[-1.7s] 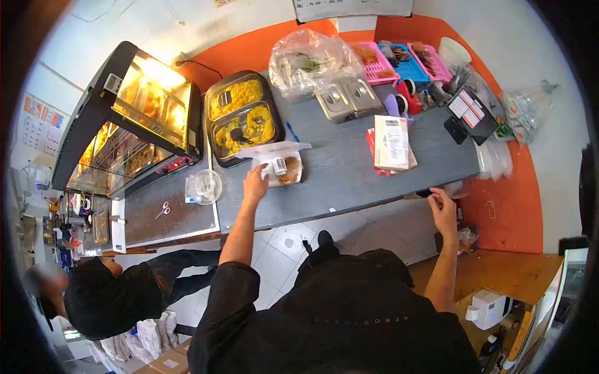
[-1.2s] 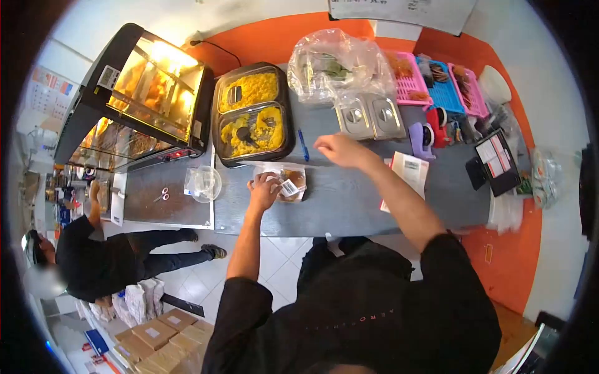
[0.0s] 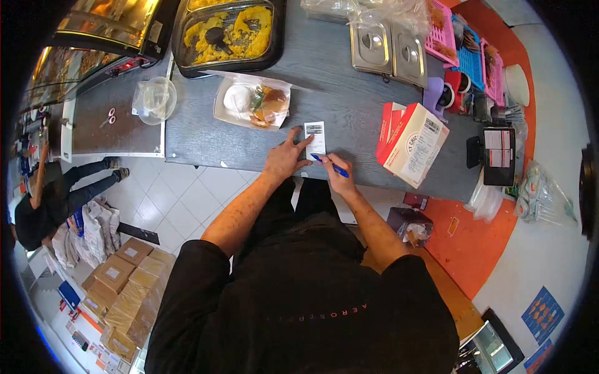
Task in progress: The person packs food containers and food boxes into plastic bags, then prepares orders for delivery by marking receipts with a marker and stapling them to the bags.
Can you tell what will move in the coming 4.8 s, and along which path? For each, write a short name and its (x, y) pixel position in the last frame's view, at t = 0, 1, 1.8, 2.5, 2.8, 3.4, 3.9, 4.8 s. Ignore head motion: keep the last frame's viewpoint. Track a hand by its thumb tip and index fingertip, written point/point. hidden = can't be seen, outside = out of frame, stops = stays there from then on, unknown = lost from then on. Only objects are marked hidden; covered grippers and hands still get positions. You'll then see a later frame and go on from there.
orange food box: (252, 102) (255, 99) (270, 113) (265, 122) (271, 115) (264, 117) (265, 130) (265, 130)
white paper receipt: (314, 140) (326, 102) stops
blue pen: (331, 165) hidden (325, 111) stops
clear round plastic container: (154, 100) (154, 100) (154, 100) (154, 100) (154, 100) (154, 100) (146, 102) (116, 96)
left hand: (308, 163)/(311, 138) (240, 66)/(239, 50) (216, 112)/(219, 105) (219, 126)/(224, 96) (222, 139)/(239, 125) (208, 115)/(202, 102) (147, 119)/(123, 109) (124, 112)/(102, 116)
right hand: (326, 158)/(323, 159) (309, 97)/(300, 82) (281, 106)/(283, 106) (263, 127)/(272, 95) (267, 136)/(256, 124) (264, 138)/(257, 125) (160, 88)/(164, 84) (126, 86)/(135, 81)

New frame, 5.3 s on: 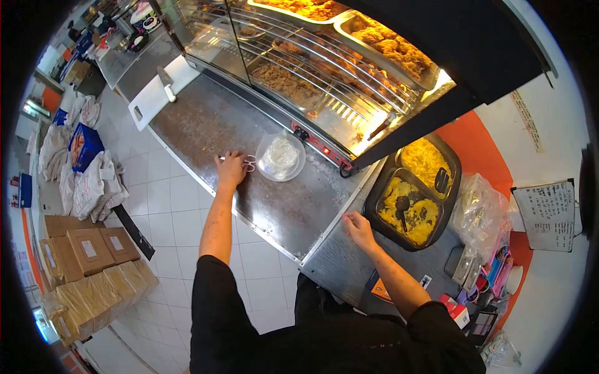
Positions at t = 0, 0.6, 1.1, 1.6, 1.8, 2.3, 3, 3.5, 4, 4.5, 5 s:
orange food box: (381, 288) (381, 288) (392, 282) (395, 286) stops
pink-handled scissors: (245, 163) (378, 277) (499, 326) (504, 320) (505, 318) hidden hidden hidden hidden hidden hidden
stack of red and white food boxes: (456, 310) (456, 310) (456, 310) (456, 310) (456, 310) (444, 318) (452, 330) (449, 322) stops
left hand: (245, 167)/(246, 158) (383, 290)/(385, 283) (420, 321)/(425, 314) (432, 336)/(434, 327) (443, 319)/(439, 308) (448, 326)/(443, 317) (439, 364)/(454, 359) outside outside outside outside
right hand: (344, 217)/(343, 216) (375, 295)/(382, 279) (501, 325)/(503, 322) (512, 308)/(511, 308) (496, 312)/(489, 316) (457, 334)/(453, 327) outside outside outside outside outside

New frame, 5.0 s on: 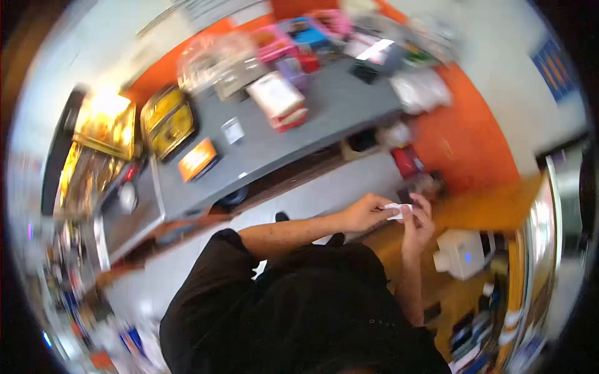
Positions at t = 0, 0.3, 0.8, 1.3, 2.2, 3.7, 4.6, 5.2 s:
orange food box: (198, 160) (198, 160) (197, 153) (196, 151) (202, 152) (225, 139) (222, 137) (212, 139)
white paper receipt: (232, 131) (232, 131) (232, 131) (232, 131) (229, 128) (224, 140) (221, 138) (218, 144)
small white sticker label: (398, 211) (263, 128) (204, 163) (199, 164) hidden hidden hidden hidden
left hand: (395, 214)/(398, 213) (234, 181)/(221, 157) (198, 168)/(195, 152) (197, 166)/(193, 150) (207, 169)/(199, 153) (231, 153)/(222, 144) (229, 152)/(221, 144) (225, 155)/(217, 145)
right hand: (403, 210)/(404, 206) (263, 121)/(262, 121) (203, 162)/(208, 164) (200, 161)/(207, 168) (229, 139)/(228, 135) (315, 59)/(319, 60) (331, 70)/(334, 73) (212, 138)/(220, 139)

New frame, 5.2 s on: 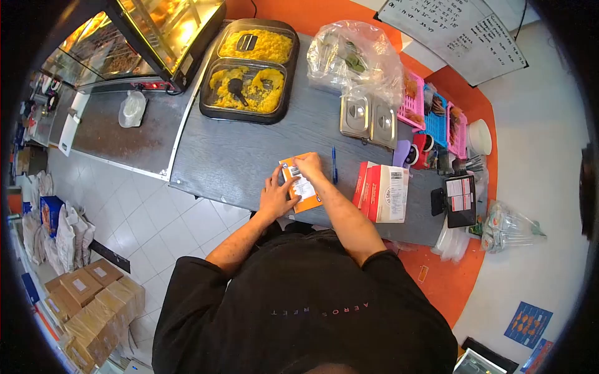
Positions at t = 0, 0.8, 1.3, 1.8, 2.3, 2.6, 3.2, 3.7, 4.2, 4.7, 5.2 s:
orange food box: (303, 182) (303, 182) (302, 182) (305, 182) (303, 181) (289, 181) (434, 219) (423, 217) stops
white paper receipt: (300, 182) (307, 181) (305, 181) (305, 181) (303, 179) (289, 180) (436, 219) (425, 217) stops
clear plastic carrier bag: hidden hidden hidden hidden hidden hidden hidden (462, 250) (470, 252) (501, 287) (498, 321)
left hand: (298, 200)/(297, 180) (302, 202)/(304, 176) (301, 202)/(303, 178) (301, 201)/(301, 177) (300, 199)/(300, 175) (295, 198)/(277, 169) (430, 247)/(433, 239) (454, 262)/(451, 259) (456, 269)/(457, 268) (484, 281)/(497, 272) (480, 296)/(473, 292)
right hand: (292, 156)/(296, 161) (431, 162)/(429, 161) (423, 168)/(423, 167) (416, 174)/(412, 174) (320, 203)/(331, 199) (301, 196)/(307, 176) (439, 237)/(440, 229) (463, 257)/(463, 255) (481, 252)/(480, 253) (521, 297)/(513, 295) (512, 330)/(508, 319)

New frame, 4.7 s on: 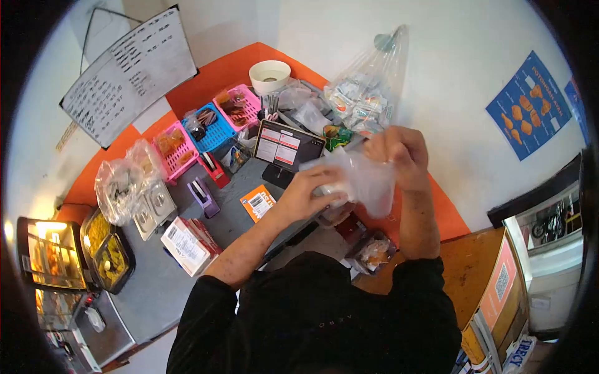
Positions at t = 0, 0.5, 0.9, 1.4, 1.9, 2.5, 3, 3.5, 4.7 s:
clear plastic carrier bag: (356, 182) (363, 271) (355, 259) (318, 255) (303, 252) (301, 255) (300, 244) (287, 257) (286, 243)
left hand: (340, 200)/(340, 168) (338, 235)/(339, 233) (330, 236)/(342, 237) (281, 243)/(289, 246) (276, 242)/(273, 239) (289, 261)/(292, 261) (288, 259)/(290, 257) (299, 269)/(299, 261) (247, 224)/(242, 232)
right hand: (397, 146)/(388, 160) (455, 240)/(425, 217) (384, 346)/(396, 305) (313, 229)/(299, 207) (296, 210)/(303, 214) (307, 211)/(322, 221) (319, 201)/(321, 204) (291, 262)/(304, 257) (320, 234)/(330, 212)

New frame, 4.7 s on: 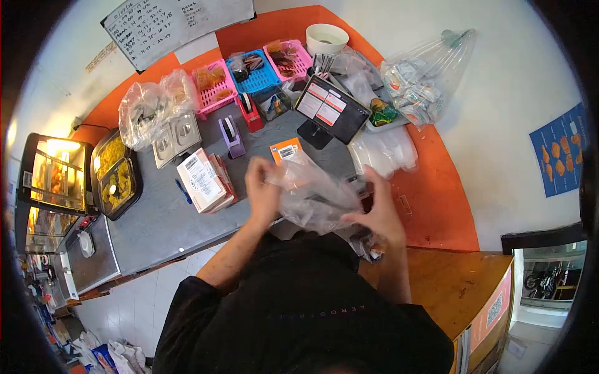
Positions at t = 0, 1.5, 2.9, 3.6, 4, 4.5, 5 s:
orange food box: (291, 159) (298, 142) (296, 176) (281, 157) (276, 152) (280, 158) (284, 160)
white paper receipt: (290, 155) (294, 137) (295, 176) (283, 155) (277, 151) (284, 158) hidden
clear plastic carrier bag: (315, 196) (269, 210) (297, 175) (295, 160) (284, 155) (284, 157) (278, 156)
small clear plastic packet: hidden hidden hidden (284, 86) (280, 77) (289, 78) (271, 166)
left hand: (280, 166)/(272, 173) (232, 205)/(241, 196) (296, 194)/(288, 167) (293, 185)/(281, 158) (282, 167)/(274, 155) (282, 167)/(276, 160) (287, 167)/(278, 159)
right hand: (352, 196)/(369, 176) (289, 157)/(300, 122) (311, 175)/(302, 151) (290, 83)/(291, 81) (288, 82)/(293, 80) (296, 72)/(298, 70) (279, 153)/(278, 157)

